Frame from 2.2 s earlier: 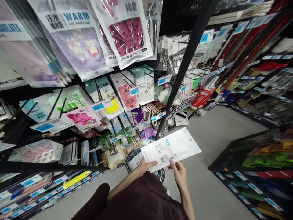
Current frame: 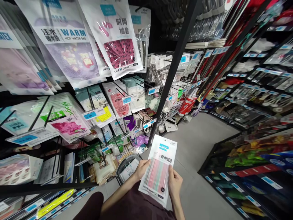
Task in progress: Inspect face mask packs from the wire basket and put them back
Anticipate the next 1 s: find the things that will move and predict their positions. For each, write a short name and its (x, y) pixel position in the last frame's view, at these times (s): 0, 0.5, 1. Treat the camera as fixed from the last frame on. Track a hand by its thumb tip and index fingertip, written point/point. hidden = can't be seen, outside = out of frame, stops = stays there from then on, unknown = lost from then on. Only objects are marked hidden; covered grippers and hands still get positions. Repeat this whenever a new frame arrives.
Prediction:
white pack with pink and green striped contents: (158, 170) (151, 165) (129, 161)
left hand: (151, 160)/(150, 169) (147, 153)/(148, 153) (128, 148)/(127, 147)
right hand: (170, 167)/(171, 179) (160, 168)/(159, 169) (156, 175)/(154, 175)

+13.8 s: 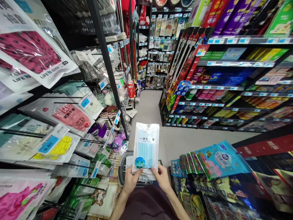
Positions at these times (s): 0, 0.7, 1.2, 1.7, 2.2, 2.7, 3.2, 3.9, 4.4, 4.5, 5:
blue disposable face mask pack: (146, 149) (152, 147) (137, 153) (143, 161) (150, 157) (149, 157) (150, 157) (148, 159) (148, 157) stops
left hand: (142, 168)/(142, 168) (141, 170)/(137, 158) (148, 176)/(143, 159) (141, 171)/(143, 166) (142, 170)/(145, 165) (141, 169)/(145, 166) (140, 168)/(144, 162) (138, 170)/(138, 175) (139, 168)/(139, 173) stops
right hand: (151, 167)/(148, 166) (154, 168)/(152, 171) (147, 178)/(144, 165) (153, 165)/(151, 165) (158, 166)/(155, 169) (162, 165)/(160, 175) (160, 165)/(159, 174) (160, 166)/(160, 175) (159, 164)/(156, 168) (158, 164)/(155, 167) (157, 163)/(155, 156)

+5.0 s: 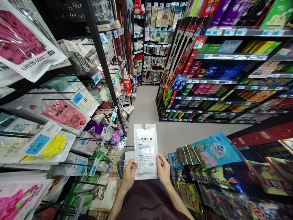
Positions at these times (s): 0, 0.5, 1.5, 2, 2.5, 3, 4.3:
blue disposable face mask pack: (146, 152) (147, 151) (145, 153) (143, 148) (145, 153) (147, 155) (144, 164)
left hand: (136, 163)/(136, 168) (137, 162)/(137, 163) (137, 168)/(143, 155) (135, 163)/(130, 154) (132, 163)/(129, 156) (131, 161)/(131, 161) (135, 163)/(135, 165)
right hand: (156, 157)/(154, 151) (156, 157)/(155, 151) (150, 163)/(150, 153) (147, 162)/(147, 171) (151, 162)/(149, 166) (154, 161)/(153, 166) (154, 161)/(154, 166)

